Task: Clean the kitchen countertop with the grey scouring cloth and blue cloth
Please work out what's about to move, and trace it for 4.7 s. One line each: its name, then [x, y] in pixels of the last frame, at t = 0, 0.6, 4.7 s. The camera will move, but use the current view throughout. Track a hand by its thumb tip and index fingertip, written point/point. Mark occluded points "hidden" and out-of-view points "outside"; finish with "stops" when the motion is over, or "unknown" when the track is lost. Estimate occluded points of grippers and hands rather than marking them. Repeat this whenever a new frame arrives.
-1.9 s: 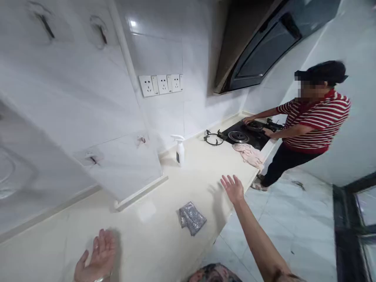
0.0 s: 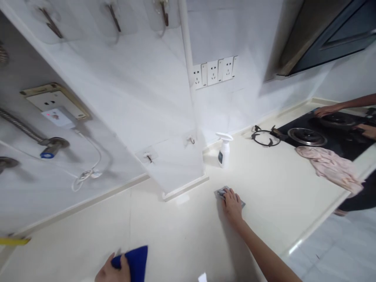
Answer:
grey scouring cloth: [228, 197] [202, 181] [214, 223]
left hand: [124, 250]/[115, 253] [167, 215]/[158, 208] [186, 230]/[180, 216]
right hand: [224, 199]/[221, 196] [204, 186]/[202, 181] [220, 237]/[212, 224]

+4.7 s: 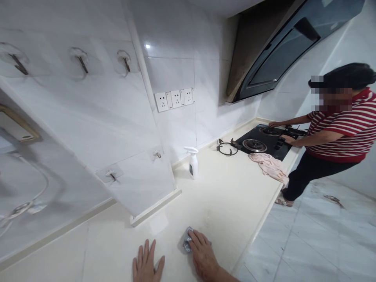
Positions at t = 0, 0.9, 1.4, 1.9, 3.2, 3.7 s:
grey scouring cloth: [189, 240] [188, 240] [188, 240] [188, 240] [193, 215] [178, 189]
right hand: [195, 255]/[186, 243] [192, 260]/[187, 244] [190, 259]/[186, 243] [193, 259]/[186, 242] [198, 226]/[191, 216] [182, 193]/[177, 187]

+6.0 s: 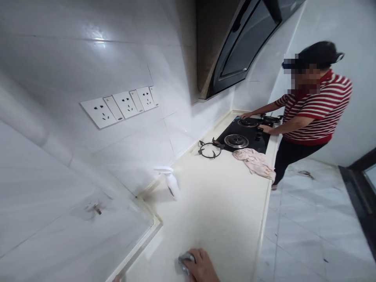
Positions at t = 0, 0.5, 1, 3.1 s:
grey scouring cloth: [186, 262] [189, 265] [197, 226] [193, 242]
right hand: [192, 275]/[183, 262] outside/[185, 266] [204, 240]/[193, 234] [195, 245]/[190, 235]

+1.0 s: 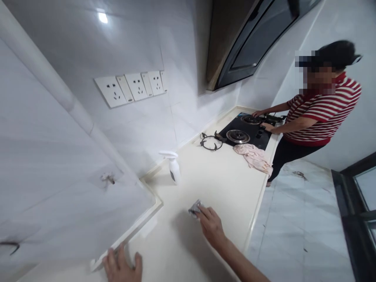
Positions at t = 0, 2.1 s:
grey scouring cloth: [196, 209] [190, 223]
right hand: [201, 221]/[192, 215] [192, 226]/[188, 218]

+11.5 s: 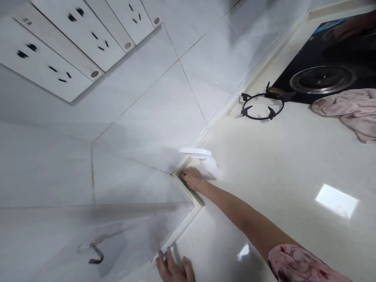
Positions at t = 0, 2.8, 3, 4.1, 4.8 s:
grey scouring cloth: [183, 179] [196, 210] [191, 213] [195, 214] [156, 271]
right hand: [186, 181]/[181, 180] [207, 221]/[200, 208] [197, 220]/[192, 215] [203, 214]/[197, 214] [163, 274]/[158, 271]

